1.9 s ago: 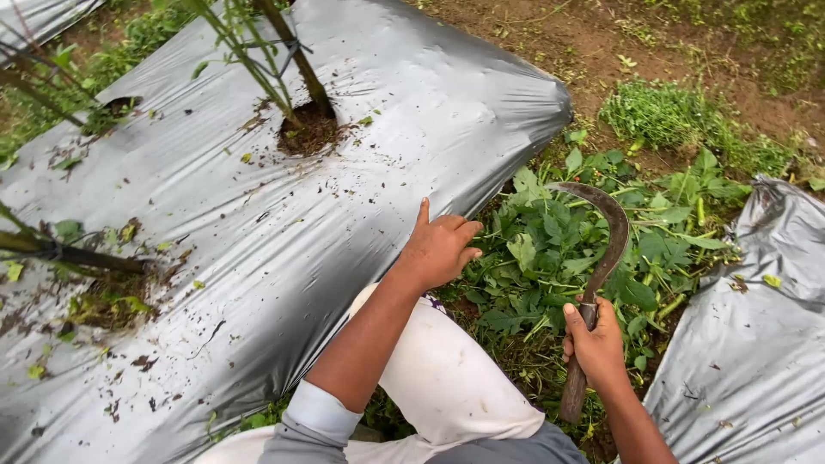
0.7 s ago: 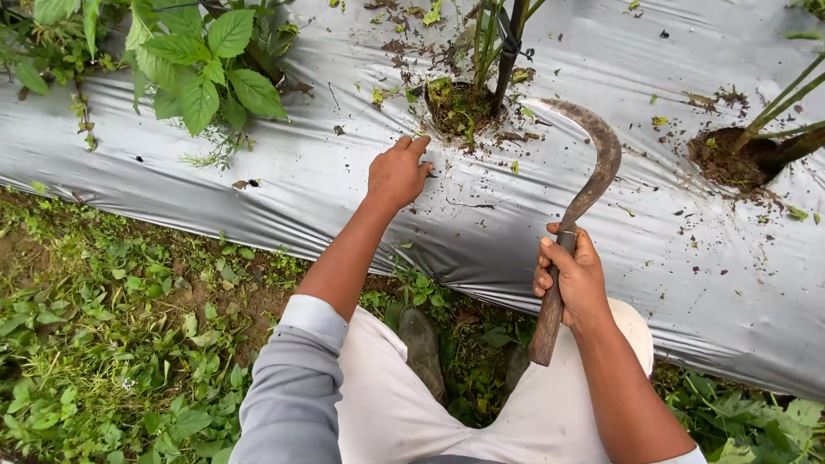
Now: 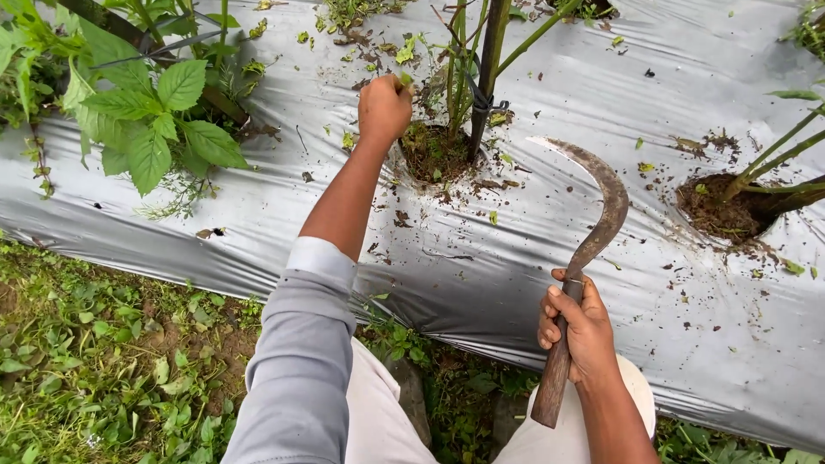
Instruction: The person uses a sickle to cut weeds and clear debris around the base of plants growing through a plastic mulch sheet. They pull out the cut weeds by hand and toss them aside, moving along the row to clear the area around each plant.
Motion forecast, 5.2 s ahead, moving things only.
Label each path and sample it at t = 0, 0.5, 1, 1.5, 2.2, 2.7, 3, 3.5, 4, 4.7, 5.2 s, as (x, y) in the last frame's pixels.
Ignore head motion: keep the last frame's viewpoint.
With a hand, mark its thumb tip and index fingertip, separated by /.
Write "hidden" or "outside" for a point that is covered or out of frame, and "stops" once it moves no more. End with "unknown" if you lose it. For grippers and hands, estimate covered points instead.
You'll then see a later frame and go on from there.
curved sickle with wooden handle: (583, 256) (596, 252) (586, 260) (606, 272) (595, 276) (593, 269) (598, 273) (612, 282) (643, 289) (645, 330) (662, 378)
small bunch of green weed sprigs: (405, 81) (431, 92) (376, 89) (292, 66) (401, 102) (448, 120) (411, 74) (503, 120) (546, 169) (545, 228) hidden
left hand: (410, 94)/(411, 97) (423, 104)/(428, 108) (390, 87)/(386, 90) (312, 49)/(307, 53) (377, 118)/(400, 95) (421, 127)/(430, 130) (425, 78)/(423, 83) (516, 162)/(515, 166) (504, 172)/(508, 175) (510, 220)/(514, 221) (593, 372)/(599, 373)
right hand: (551, 290)/(555, 276) (562, 283)/(568, 270) (553, 294)/(554, 277) (568, 306)/(569, 289) (561, 314)/(564, 295) (560, 307)/(562, 288) (562, 311)/(565, 294) (573, 320)/(575, 302) (600, 327)/(603, 308) (600, 369)/(600, 342) (598, 419)/(614, 383)

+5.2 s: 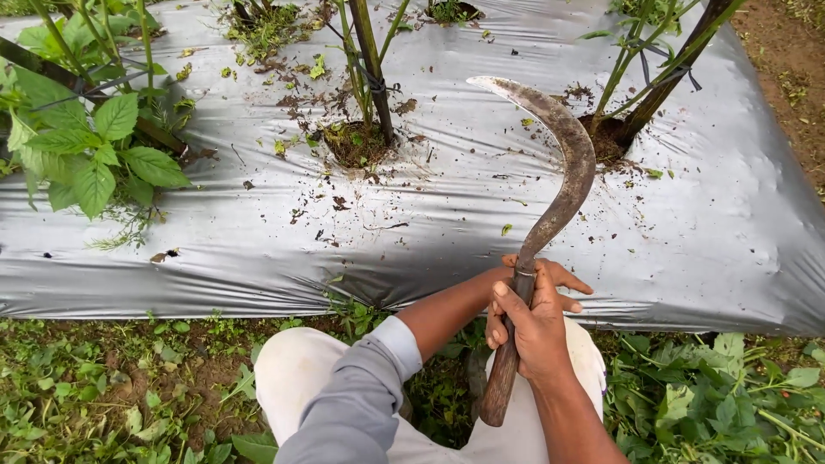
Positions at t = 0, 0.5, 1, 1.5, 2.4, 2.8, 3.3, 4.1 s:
curved sickle with wooden handle: (534, 242) (507, 258) (497, 269) (504, 275) (474, 243) (446, 222) (449, 200) (435, 202)
left hand: (526, 300)/(531, 299) (379, 270)/(384, 241) (338, 270)/(334, 258) (337, 279)/(332, 265) (331, 262)/(325, 252) (329, 185)/(316, 169) (404, 190)/(420, 165) (353, 145)/(355, 148)
right hand: (498, 287)/(506, 260) (482, 299)/(482, 281) (476, 309)/(471, 289) (476, 318)/(478, 295) (454, 278)/(453, 263) (430, 262)/(434, 251) (429, 236)/(435, 224) (414, 245)/(420, 231)

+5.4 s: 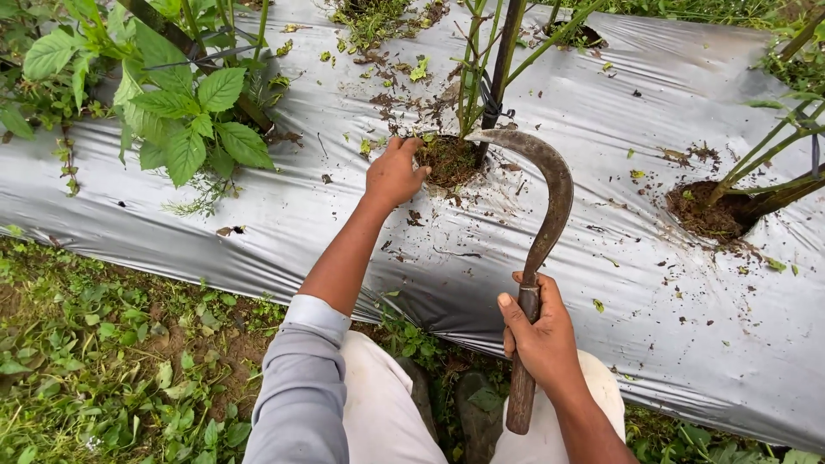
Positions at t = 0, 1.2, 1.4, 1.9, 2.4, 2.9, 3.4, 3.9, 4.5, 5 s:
curved sickle with wooden handle: (538, 254) (480, 221) (477, 218) (495, 211) (475, 223) (493, 213) (479, 222) (485, 211) (495, 229) (498, 200)
left hand: (429, 168)/(419, 141) (437, 163)/(435, 160) (436, 163)/(433, 158) (433, 161)/(432, 159) (431, 165)/(429, 164) (429, 164)/(427, 161) (427, 163)/(427, 158) (427, 155)/(428, 140) (427, 162)/(432, 152) (435, 179)/(438, 169)
right hand: (503, 298)/(511, 281) (470, 242)/(481, 231) (469, 241)/(481, 237) (484, 237)/(495, 225) (470, 251)/(481, 242) (479, 237)/(493, 226) (473, 250)/(486, 245) (471, 240)/(487, 228) (481, 258)/(497, 250) (503, 223)/(511, 218)

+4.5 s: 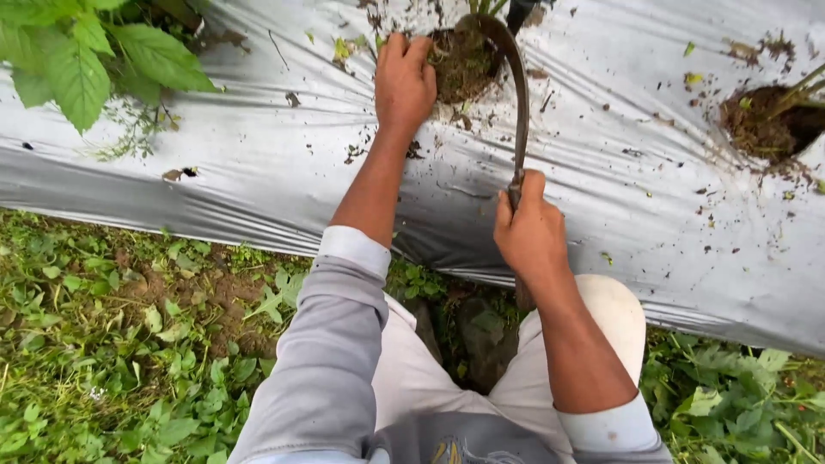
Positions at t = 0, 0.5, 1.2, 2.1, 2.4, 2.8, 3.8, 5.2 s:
curved sickle with wooden handle: (520, 161) (525, 121) (535, 98) (484, 148) (466, 149) (459, 162) (450, 168) (470, 189)
weed clump with roots and soil: (458, 64) (458, 64) (458, 64) (458, 64) (458, 64) (458, 64) (443, 70) (439, 69)
left hand: (425, 62)/(432, 46) (439, 88)/(442, 74) (442, 93)/(442, 74) (428, 53)/(432, 46) (420, 48)/(430, 40) (421, 35)/(428, 34) (404, 53)/(411, 45) (396, 70)/(420, 43)
right hand: (501, 199)/(520, 188) (529, 152)/(540, 144) (543, 125)/(558, 108) (471, 172)/(486, 172) (450, 176)/(458, 175) (443, 185)/(449, 186) (422, 193)/(429, 195) (446, 217)/(452, 224)

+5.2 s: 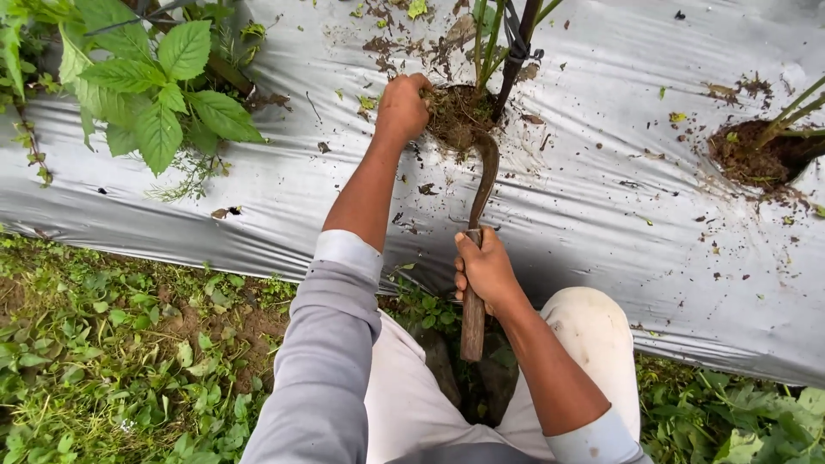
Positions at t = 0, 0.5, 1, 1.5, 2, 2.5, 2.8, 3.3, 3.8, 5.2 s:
curved sickle with wooden handle: (478, 209) (519, 163) (457, 183) (430, 186) (419, 174) (440, 198) (450, 196) (513, 200) (519, 184) (484, 170)
weed clump with roots and soil: (449, 112) (464, 105) (448, 117) (448, 117) (448, 117) (448, 117) (448, 117) (448, 117) (466, 107) (447, 112)
left hand: (412, 115)/(432, 93) (444, 130)/(454, 111) (389, 145)/(386, 134) (404, 253)/(438, 259) (406, 235)/(428, 242) (442, 265)/(471, 271) (470, 257)/(503, 272) (505, 267)/(498, 272) (457, 105)/(447, 75) (422, 104)/(425, 98)
right hand: (457, 234)/(463, 241) (505, 193)/(513, 194) (450, 202)/(448, 204) (423, 200)/(428, 200) (395, 188)/(410, 194) (427, 216)/(443, 222) (446, 210)/(462, 213) (502, 227)/(510, 229) (507, 213)/(509, 215) (479, 184)/(480, 202)

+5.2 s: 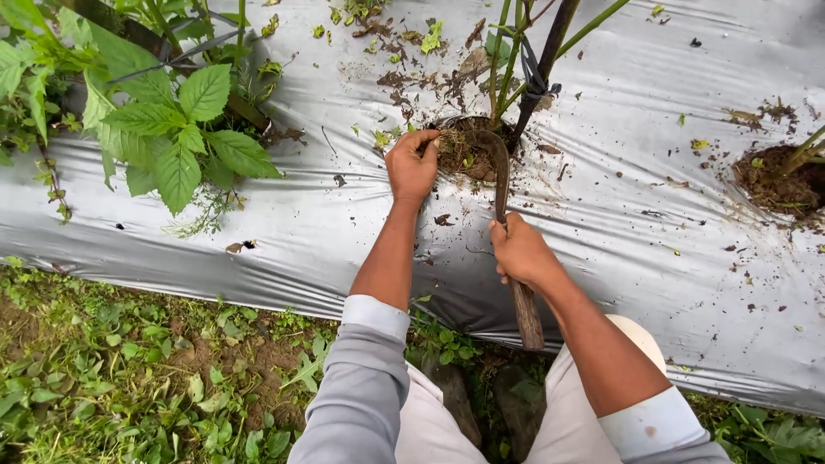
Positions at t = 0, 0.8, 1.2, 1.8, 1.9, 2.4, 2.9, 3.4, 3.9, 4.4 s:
curved sickle with wooden handle: (500, 209) (514, 223) (534, 213) (533, 218) (516, 220) (523, 221) (529, 221) (552, 268) (532, 236) (508, 242)
weed clump with roots and soil: (460, 151) (458, 143) (455, 139) (454, 143) (455, 144) (457, 146) (484, 138) (435, 134) (443, 150) (434, 147)
left hand: (435, 142)/(438, 136) (431, 129)/(428, 121) (426, 132)/(423, 125) (420, 134)/(417, 131) (421, 136)/(418, 131) (421, 140)/(419, 135) (454, 119)/(459, 108) (391, 136)/(380, 129) (392, 145)/(383, 140) (382, 144)/(373, 140)
right hand: (495, 224)/(496, 240) (501, 245)/(504, 260) (519, 240)/(523, 244) (516, 246)/(520, 246) (504, 245)/(512, 244) (512, 245)/(515, 248) (515, 250)/(528, 255) (542, 294)/(528, 300) (522, 261)/(518, 269) (502, 263)/(509, 259)

